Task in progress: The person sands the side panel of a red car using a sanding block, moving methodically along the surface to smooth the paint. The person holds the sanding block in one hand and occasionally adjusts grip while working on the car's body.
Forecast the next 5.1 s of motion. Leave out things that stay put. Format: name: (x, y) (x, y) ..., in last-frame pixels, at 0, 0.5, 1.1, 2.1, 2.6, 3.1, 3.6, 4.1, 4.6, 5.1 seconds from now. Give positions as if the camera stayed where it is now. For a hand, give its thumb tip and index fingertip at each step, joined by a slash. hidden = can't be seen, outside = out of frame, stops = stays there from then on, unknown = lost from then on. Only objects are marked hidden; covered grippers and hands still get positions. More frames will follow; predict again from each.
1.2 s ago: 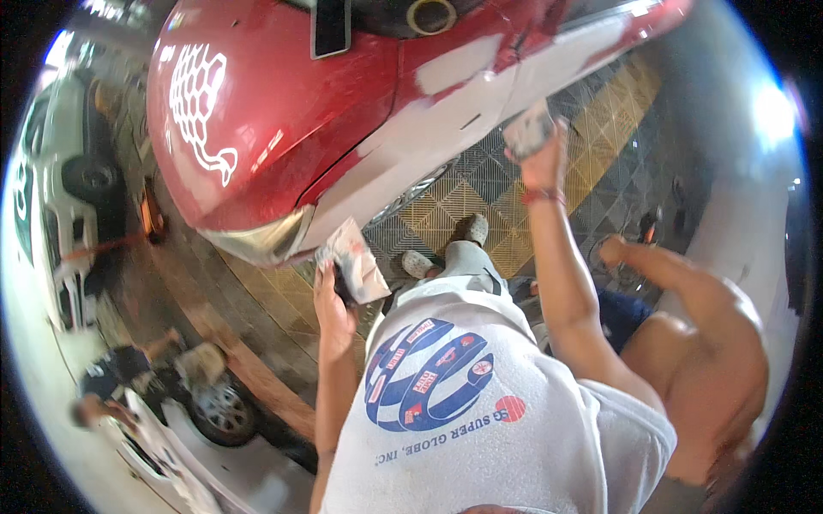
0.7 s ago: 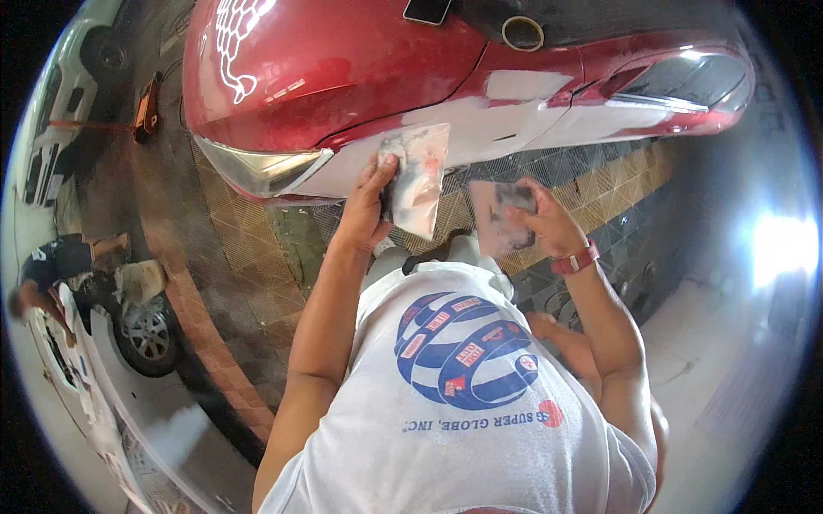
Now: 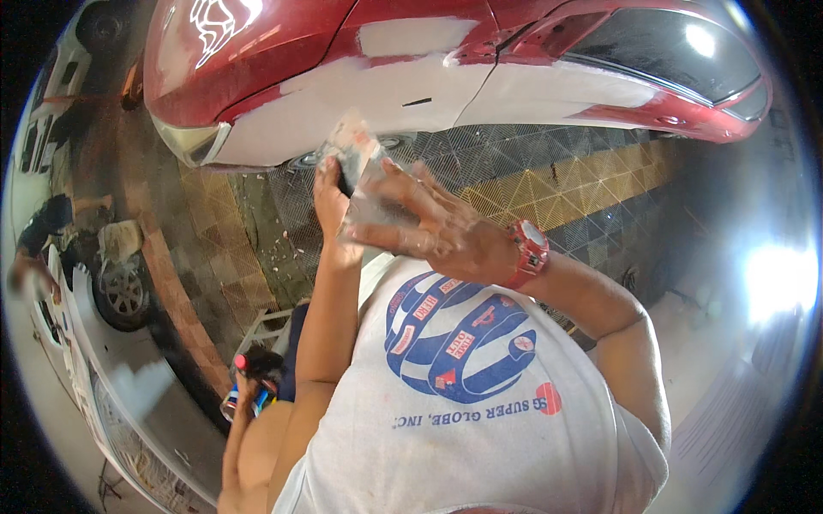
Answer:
putty scraper loaded with pink filler: (350, 148) (359, 172) (339, 162) (267, 199) (357, 229) (362, 295) (379, 289) (379, 285) (376, 292) (382, 285)
flat metal spreader blade: (383, 203) (454, 187) (374, 223) (455, 235) (552, 173) (522, 84) (523, 85) (528, 79) (511, 93) (529, 84)
left hand: (327, 162)/(336, 147) (341, 169)/(342, 156) (320, 177)/(327, 161) (246, 196)/(260, 185) (337, 225)/(349, 217) (346, 295)/(353, 284) (358, 287)/(366, 277) (359, 281)/(366, 271) (357, 288)/(364, 280) (363, 281)/(371, 273)
right hand: (414, 223)/(363, 216) (472, 206)/(432, 178) (415, 240)/(365, 231) (447, 241)/(464, 210) (585, 175)/(560, 154) (492, 96)/(496, 83) (495, 97)/(499, 78) (505, 90)/(509, 66) (483, 106)/(488, 88) (510, 93)/(516, 72)

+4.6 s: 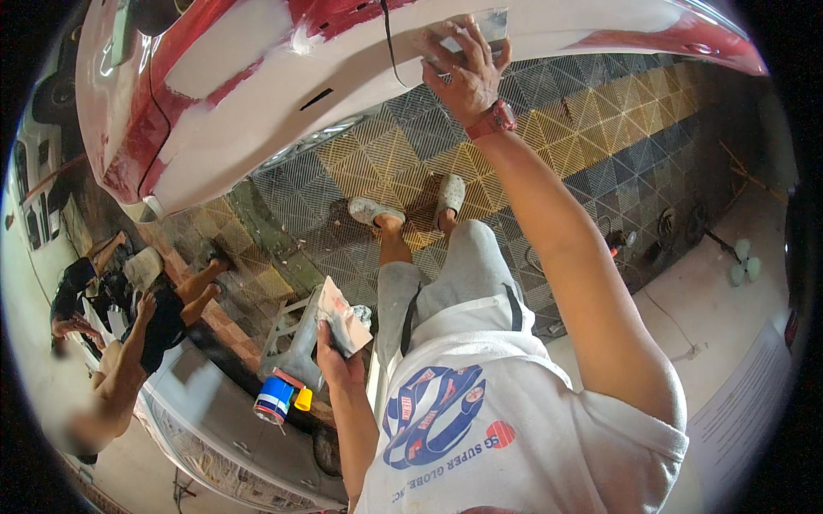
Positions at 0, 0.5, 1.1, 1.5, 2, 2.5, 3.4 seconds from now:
putty scraper loaded with pink filler: (342, 319) (347, 312) (343, 312) (350, 307) (354, 307) (354, 306) (349, 311)
flat metal spreader blade: (463, 37) (476, 21) (489, 53) (504, 17) (518, 31) (483, 50) (479, 47)
left hand: (319, 321)/(329, 306) (323, 315)/(334, 299) (321, 314)/(331, 297) (326, 310)/(336, 295) stops
right hand: (426, 64)/(423, 39) (447, 44)/(445, 8) (453, 72)/(449, 46) (476, 40)/(475, 9) (485, 50)/(490, 17) (455, 75)/(451, 46) (444, 71)/(438, 43)

